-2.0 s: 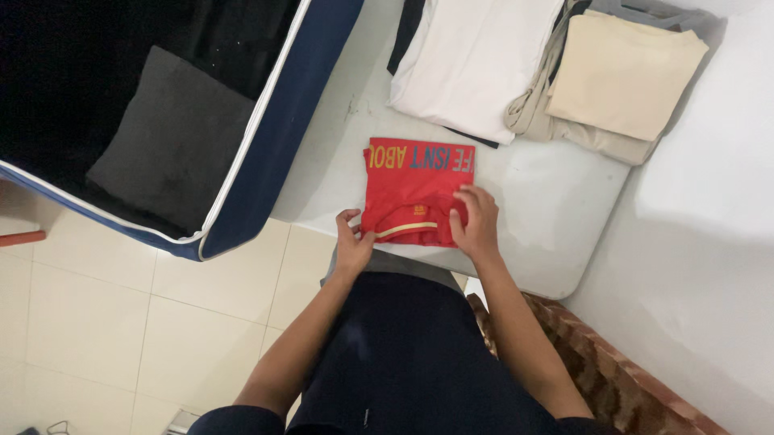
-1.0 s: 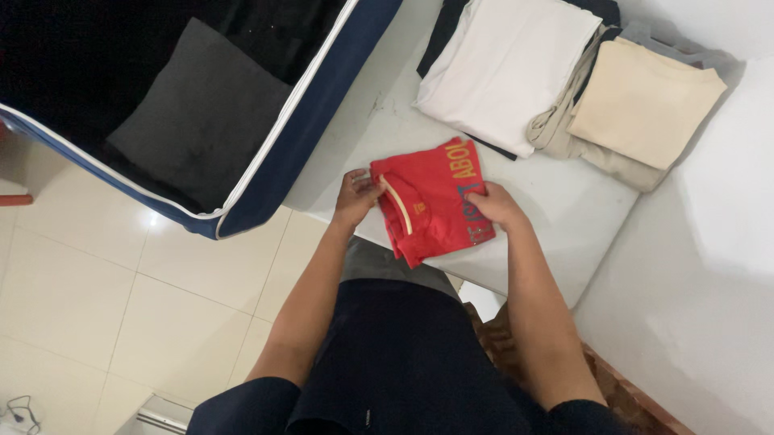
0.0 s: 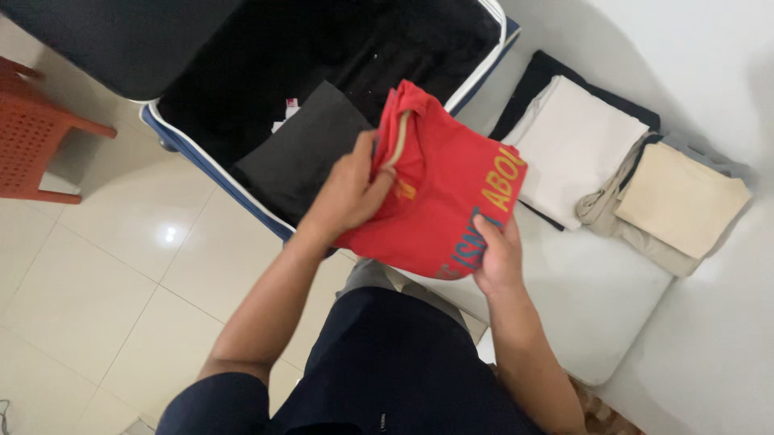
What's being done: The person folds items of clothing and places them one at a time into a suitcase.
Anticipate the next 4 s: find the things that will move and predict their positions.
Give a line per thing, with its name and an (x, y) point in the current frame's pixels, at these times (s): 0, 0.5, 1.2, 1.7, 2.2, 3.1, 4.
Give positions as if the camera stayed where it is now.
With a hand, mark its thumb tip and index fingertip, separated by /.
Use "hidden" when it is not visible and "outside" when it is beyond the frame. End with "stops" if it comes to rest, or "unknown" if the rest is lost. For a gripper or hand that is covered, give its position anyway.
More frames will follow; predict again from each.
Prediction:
red printed t-shirt: (433, 190) (317, 140) (332, 147) (337, 161) (339, 152) (337, 152) (343, 145)
left hand: (388, 170)/(375, 137) (293, 99)/(291, 86) (314, 122)/(304, 82) (308, 204)/(356, 126) (305, 200)/(347, 113) (338, 192)/(343, 121) (312, 127)/(304, 116)
right hand: (478, 219)/(484, 194) (336, 169)/(370, 104) (352, 181)/(369, 132) (342, 200)/(365, 132) (334, 199)/(360, 131) (347, 187)/(350, 149) (567, 299)/(567, 289)

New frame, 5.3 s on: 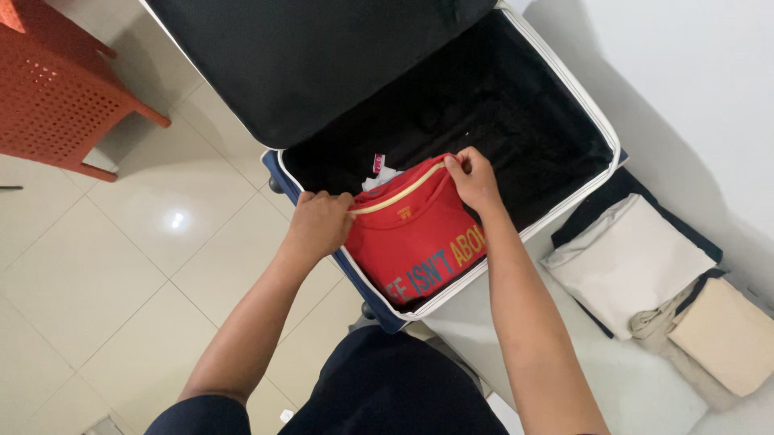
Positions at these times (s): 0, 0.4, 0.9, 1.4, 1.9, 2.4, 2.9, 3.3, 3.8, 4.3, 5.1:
red printed t-shirt: (415, 236) (408, 237) (407, 209) (400, 202) stops
cream folded shirt: (726, 336) (726, 336) (726, 336) (726, 336) (713, 348) (642, 380) (540, 362) (529, 354) (539, 358) (539, 358) (594, 410)
left hand: (352, 214)/(345, 211) (351, 209)/(357, 182) (440, 236)/(436, 210) (666, 364)/(669, 360) (710, 360)/(689, 333) (641, 370)/(625, 346) (522, 338)/(519, 326) (496, 325)/(497, 300) (512, 358)/(527, 330) (506, 351)/(521, 318) (546, 349)/(551, 348)
right hand: (447, 159)/(457, 169) (430, 161)/(457, 161) (534, 238)/(544, 225) (741, 394)/(753, 395) (755, 401)/(759, 397) (663, 427)/(661, 410) (554, 400)/(566, 386) (536, 383)/(558, 375) (520, 357)/(545, 345) (544, 376)/(582, 380) (575, 398)/(591, 383)

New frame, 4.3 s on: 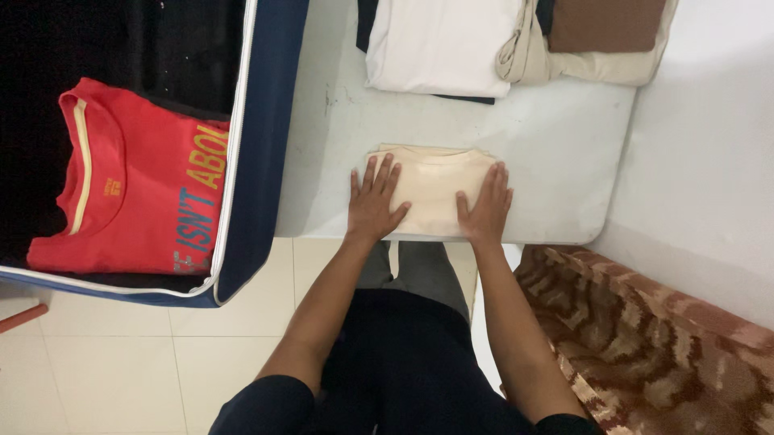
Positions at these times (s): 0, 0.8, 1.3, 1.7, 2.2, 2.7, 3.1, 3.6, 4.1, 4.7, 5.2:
cream folded shirt: (432, 191) (479, 206) (433, 191) (433, 191) (433, 191) (433, 191) (433, 191) (430, 192) (465, 201) (408, 176) (402, 187)
left hand: (408, 204)/(396, 164) (396, 191)/(424, 175) (403, 201)/(391, 171) (415, 208)/(411, 172) (414, 206)/(411, 169) (417, 206)/(413, 170) (397, 214)/(385, 173) (393, 245)/(393, 202) (429, 238)/(432, 196) (365, 193)/(350, 175) (357, 186)/(336, 167)
right hand: (461, 193)/(496, 166) (451, 213)/(462, 183) (418, 204)/(428, 176) (427, 203)/(445, 167) (415, 190)/(431, 158) (424, 201)/(442, 171) (465, 207)/(493, 179) (465, 197)/(477, 195) (473, 213)/(478, 188) (419, 197)/(433, 166) (437, 189)/(463, 173)

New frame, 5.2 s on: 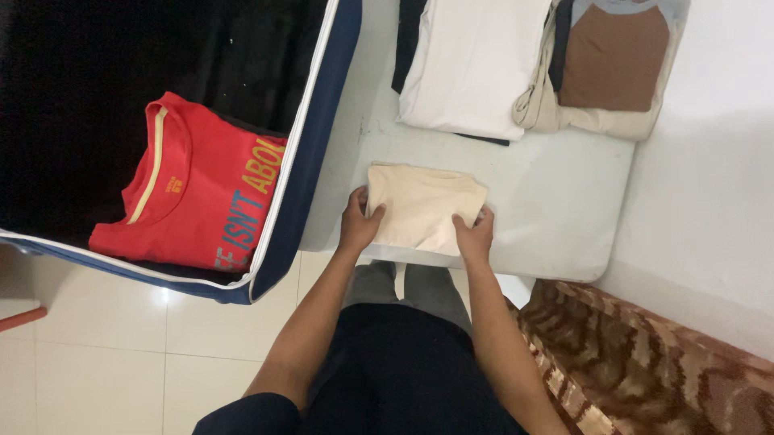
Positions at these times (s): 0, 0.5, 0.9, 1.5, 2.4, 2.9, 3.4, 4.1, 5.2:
cream folded shirt: (423, 210) (448, 203) (477, 201) (478, 196) (478, 196) (478, 196) (478, 196) (479, 195) (470, 165)
left hand: (382, 205)/(363, 187) (406, 200)/(399, 184) (432, 194)/(418, 180) (455, 220)/(447, 182) (466, 216)/(457, 177) (472, 224)/(470, 186) (472, 216)/(472, 180) (441, 191)/(413, 174) (423, 165)/(417, 151)
right hand: (454, 215)/(479, 203) (487, 204)/(487, 193) (516, 201)/(535, 188) (486, 211)/(505, 178) (474, 214)/(491, 180) (476, 217)/(495, 183) (475, 213)/(490, 179) (514, 201)/(536, 190) (515, 157)/(514, 147)

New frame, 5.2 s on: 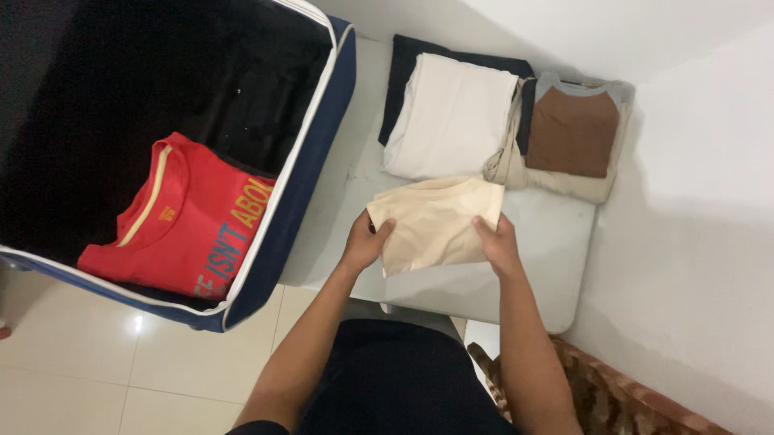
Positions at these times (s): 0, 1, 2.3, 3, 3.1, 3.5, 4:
cream folded shirt: (435, 224) (222, 83) (271, 114) (287, 106) stops
brown shirt with grey sleeves: (573, 127) (573, 127) (573, 127) (573, 127) (573, 127) (579, 132) (482, 232)
left hand: (392, 221)/(388, 208) (188, 118)/(175, 115) (256, 144)/(254, 132) (432, 205)/(435, 189) (454, 213)/(457, 197) (499, 237)/(499, 223) (457, 232)/(460, 230)
right hand: (475, 220)/(475, 211) (229, 44)/(232, 25) (411, 155)/(414, 147) (563, 170)/(568, 175) (570, 173)/(569, 171) (587, 162)/(585, 164) (491, 267)/(486, 255)

